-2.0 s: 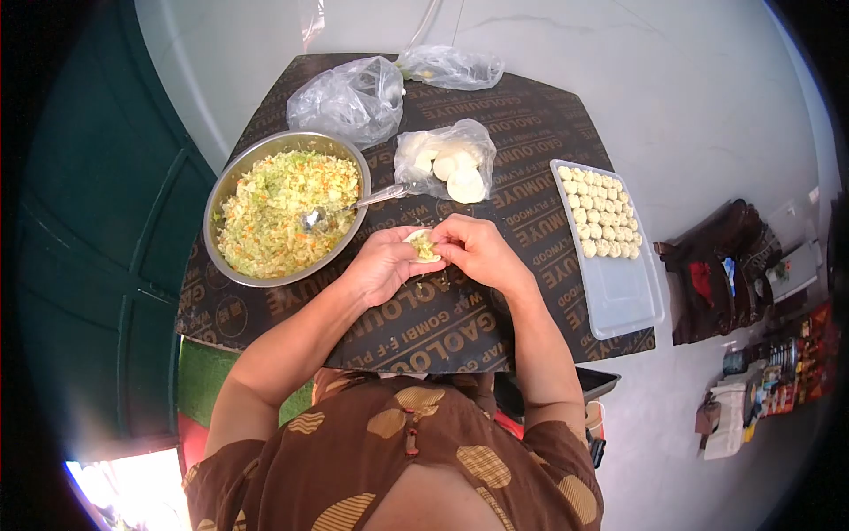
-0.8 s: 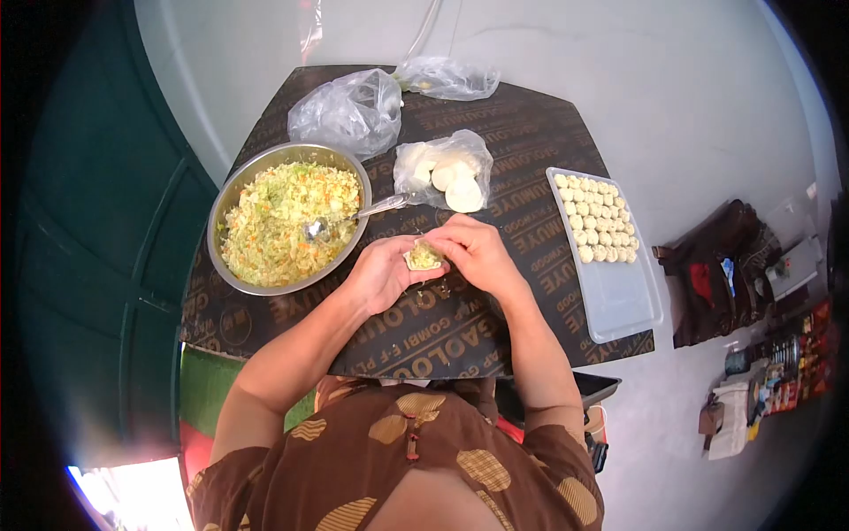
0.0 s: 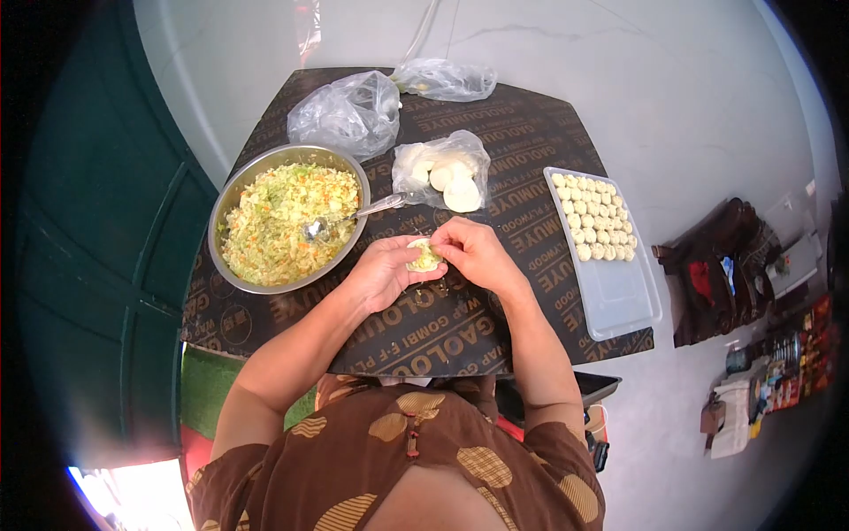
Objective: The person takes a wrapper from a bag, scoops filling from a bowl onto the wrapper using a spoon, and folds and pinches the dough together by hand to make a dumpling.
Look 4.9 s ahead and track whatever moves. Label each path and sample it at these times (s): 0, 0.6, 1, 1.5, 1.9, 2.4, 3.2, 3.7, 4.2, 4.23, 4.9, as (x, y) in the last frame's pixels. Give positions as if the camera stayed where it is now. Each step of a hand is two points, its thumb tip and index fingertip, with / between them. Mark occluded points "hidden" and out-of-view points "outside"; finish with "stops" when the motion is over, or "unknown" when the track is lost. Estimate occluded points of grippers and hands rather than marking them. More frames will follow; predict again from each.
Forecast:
dumpling wrapper with filling: (423, 256) (422, 255) (421, 253) (420, 255) (417, 256) (416, 255) (403, 247) (409, 255) (410, 257) (410, 257) (410, 268)
metal spoon: (354, 215) (354, 215) (354, 215) (354, 215) (354, 215) (354, 215) (341, 216) (333, 181) (330, 181) (330, 183) (332, 206)
left hand: (423, 246)/(437, 243) (415, 248)/(438, 244) (419, 257)/(437, 245) (407, 241)/(437, 244) (403, 232)/(433, 241) (404, 230)/(432, 236) (382, 218)/(411, 215) (392, 226)/(422, 224) stops
right hand: (439, 248)/(438, 243) (440, 246)/(436, 240) (437, 254)/(436, 250) (433, 254)/(437, 249) (424, 259)/(433, 250) (418, 259)/(430, 249) (374, 203)/(367, 191) (346, 182)/(343, 179) (340, 176)/(338, 173) (341, 179)/(339, 175) (334, 190)/(335, 188)

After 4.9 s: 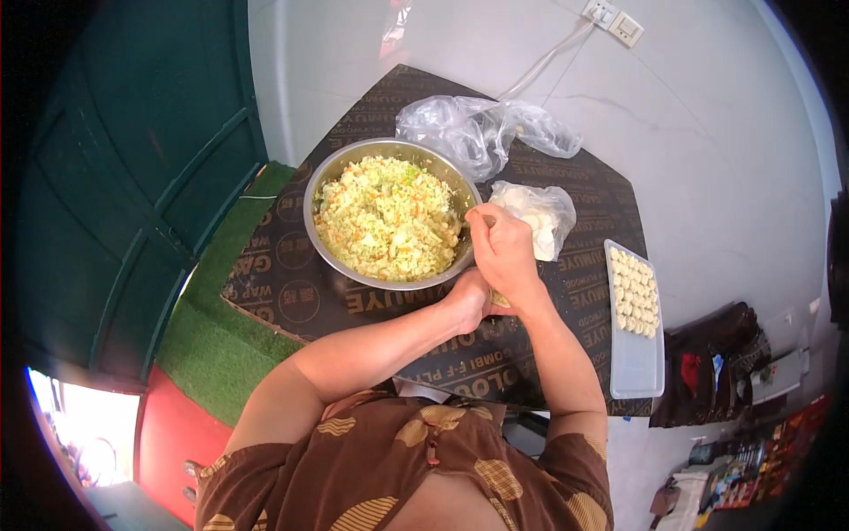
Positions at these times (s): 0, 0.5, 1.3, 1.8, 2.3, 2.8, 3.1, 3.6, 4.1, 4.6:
metal spoon: (466, 224) (467, 189) (462, 195) (462, 228) (417, 272) (406, 270) (408, 252) (360, 232) (406, 192) (437, 194)
left hand: (500, 260)/(522, 265) (501, 262)/(521, 269) (501, 266)/(520, 275) (501, 268)/(518, 279) (505, 263)/(521, 270) (503, 263)/(521, 267) (502, 265)/(519, 267) (502, 269)/(518, 276) (504, 274)/(520, 288) (506, 276)/(519, 292)
right hand: (478, 211)/(475, 209) (483, 189)/(479, 190) (495, 191)/(482, 192) (496, 221)/(485, 224) (453, 298)/(439, 284) (438, 271)/(428, 266) (432, 271)/(426, 264) (393, 249)/(379, 245) (426, 207)/(414, 201) (450, 197)/(442, 196)

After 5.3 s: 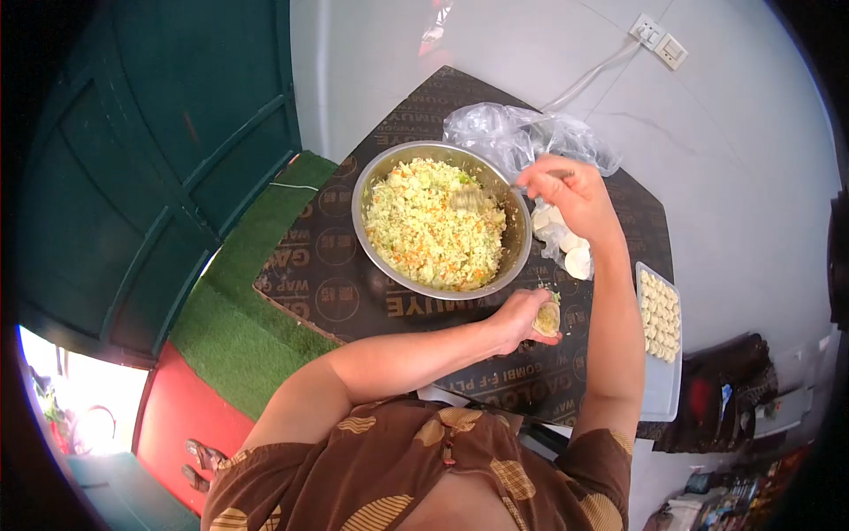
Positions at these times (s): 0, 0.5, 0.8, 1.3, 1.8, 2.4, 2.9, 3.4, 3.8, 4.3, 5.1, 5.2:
metal spoon: (504, 190) (454, 191) (500, 168) (498, 167) (463, 244) (473, 252) (479, 273) stops
left hand: (548, 295)/(558, 308) (548, 291)/(562, 306) (547, 295)/(559, 307) (547, 295)/(561, 306) (548, 289)/(562, 294) (543, 280)/(556, 283) (543, 275)/(554, 289) (548, 287)/(558, 291) (557, 304)/(561, 303) (556, 294)/(561, 293) stops
right hand: (527, 184)/(517, 184) (479, 192)/(468, 189) (517, 163)/(509, 161) (519, 163)/(509, 163) (495, 281)/(485, 267) (496, 306)/(491, 279) (585, 278)/(584, 267) (563, 307)/(567, 307) (555, 312)/(561, 314) (566, 300)/(565, 297) (555, 303)/(556, 300) (554, 304)/(555, 301)

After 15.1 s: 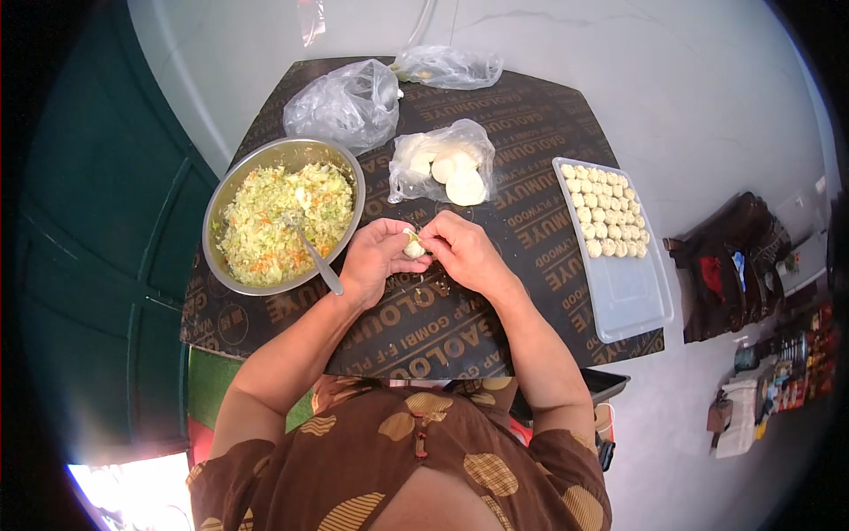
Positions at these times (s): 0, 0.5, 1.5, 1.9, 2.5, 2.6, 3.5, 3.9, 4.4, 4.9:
left hand: (408, 234)/(413, 231) (414, 238)/(419, 242) (413, 245)/(419, 246) (411, 249)/(422, 250) (413, 234)/(422, 234) (415, 235)/(422, 238) (412, 236)/(422, 237) (410, 235)/(422, 237) (413, 234)/(419, 234) (411, 231)/(422, 229)

